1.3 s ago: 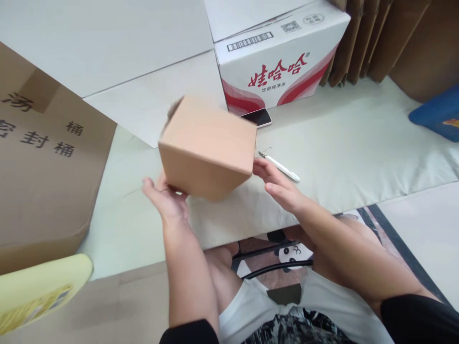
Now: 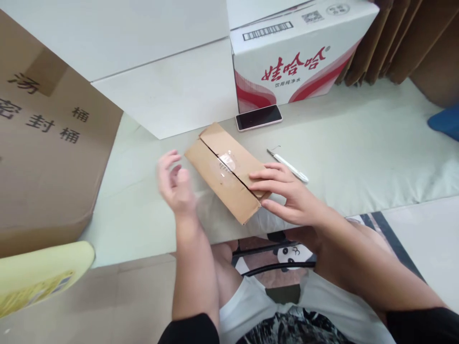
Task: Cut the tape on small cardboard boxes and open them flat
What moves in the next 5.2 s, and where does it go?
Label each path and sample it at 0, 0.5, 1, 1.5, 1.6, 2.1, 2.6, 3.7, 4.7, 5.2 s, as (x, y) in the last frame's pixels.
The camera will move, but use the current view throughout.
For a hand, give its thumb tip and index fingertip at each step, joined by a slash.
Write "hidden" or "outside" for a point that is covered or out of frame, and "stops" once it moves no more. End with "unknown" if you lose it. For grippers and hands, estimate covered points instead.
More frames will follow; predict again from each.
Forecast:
small brown cardboard box: (229, 172) (234, 173) (271, 180) (262, 179) (262, 179) (262, 179) hidden (227, 150) (238, 178) (241, 187)
white utility knife: (289, 166) (284, 158) (379, 132) (316, 196) (307, 196) (341, 201) (332, 169) (308, 160) (333, 159) (360, 163)
left hand: (182, 167)/(180, 157) (212, 168)/(215, 156) (246, 173)/(255, 162) (251, 176)/(243, 155) stops
right hand: (260, 202)/(248, 192) (285, 166)/(286, 151) (369, 134)/(336, 126) (276, 183)/(273, 177) (272, 184)/(268, 178) (282, 190)/(278, 196) (311, 147)/(308, 151) (287, 162)/(295, 155) (305, 151)/(316, 150) (360, 176)/(320, 159)

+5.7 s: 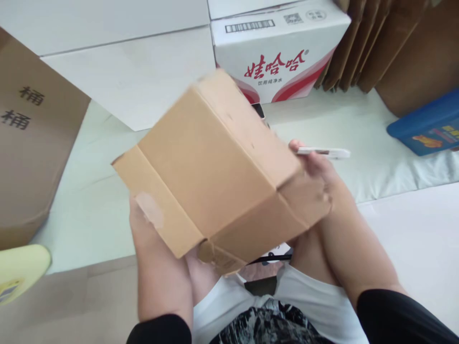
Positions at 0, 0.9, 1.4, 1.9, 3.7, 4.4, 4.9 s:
small brown cardboard box: (222, 172) (207, 143) outside hidden hidden hidden hidden
small brown cardboard box with torn flaps: hidden hidden hidden hidden (147, 212) (208, 200) (223, 190)
white utility knife: (323, 153) (297, 172) outside outside (218, 231) (264, 229) (292, 182)
right hand: (305, 153)/(294, 151) (262, 163)/(266, 159) outside outside (200, 221)/(208, 234) (235, 264)/(248, 236) (262, 183)/(272, 189)

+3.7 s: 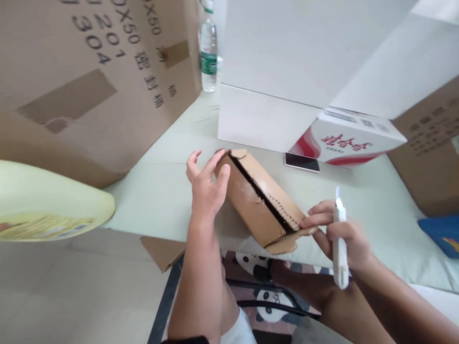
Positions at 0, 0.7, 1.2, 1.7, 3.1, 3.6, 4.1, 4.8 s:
small brown cardboard box with torn flaps: (264, 203) (315, 213) (319, 211) (312, 210) (283, 201) (311, 172) (319, 198) (314, 202)
white utility knife: (340, 239) (378, 252) (394, 225) (398, 231) (335, 212) (392, 229) (372, 218) (400, 228)
left hand: (226, 166)/(225, 155) (287, 179)/(285, 173) (294, 182)/(279, 157) unknown
right hand: (309, 227)/(325, 239) (360, 270)/(361, 253) (356, 217)/(375, 225) (375, 261)/(378, 233) (320, 203)/(320, 208) (370, 232)/(369, 219) (352, 214)/(355, 209) (371, 204)/(376, 218)

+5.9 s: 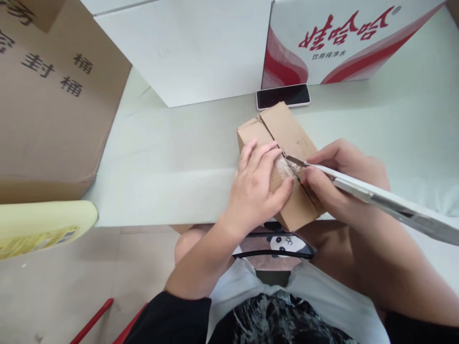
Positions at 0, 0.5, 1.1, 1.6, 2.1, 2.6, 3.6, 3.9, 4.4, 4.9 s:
white utility knife: (373, 198) (366, 196) (360, 196) (368, 198) (359, 195) (367, 197) (369, 193) (380, 170) (404, 126) (404, 129)
right hand: (304, 170)/(310, 172) (298, 169)/(302, 166) (295, 169)/(298, 167) (299, 170)/(302, 170) (295, 173)/(296, 170) (296, 172)/(300, 172) (295, 177)/(291, 169) (301, 172)/(297, 162) (314, 152)/(303, 147) (302, 158)/(300, 157)

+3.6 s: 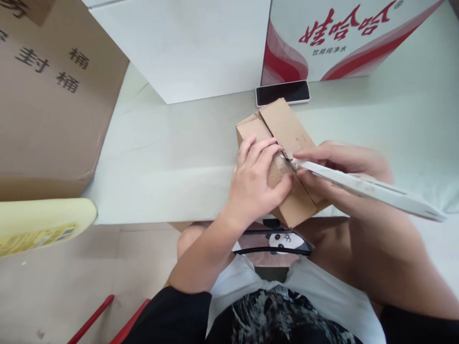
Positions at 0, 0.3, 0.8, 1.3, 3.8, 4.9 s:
white utility knife: (367, 189) (378, 166) (403, 122) (402, 125) (376, 122) (381, 110)
left hand: (285, 174)/(282, 154) (286, 175)/(281, 154) (286, 173)/(282, 152) (287, 173)/(282, 152) (269, 182)/(267, 164) (281, 163)/(282, 157)
right hand: (294, 174)/(290, 165) (300, 169)/(296, 158) (313, 149)/(302, 144) (301, 154)/(299, 154) (309, 150)/(302, 149) (301, 156)/(297, 158)

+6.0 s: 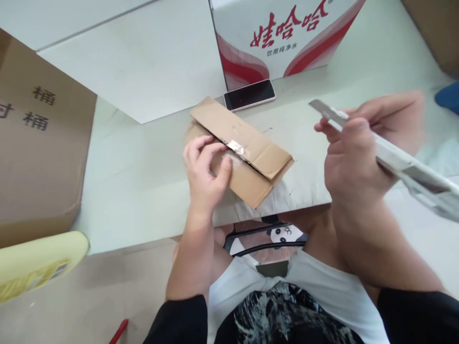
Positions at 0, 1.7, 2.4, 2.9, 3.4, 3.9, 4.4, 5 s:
small brown cardboard box with torn flaps: (238, 153) (234, 166) (236, 164) (235, 161) (242, 154) (241, 160) (222, 134) (238, 144)
white utility knife: (387, 158) hidden (306, 188) (329, 159) (323, 152) (323, 145) (314, 150) (307, 140)
left hand: (231, 158)/(225, 150) (165, 169)/(201, 155) unknown

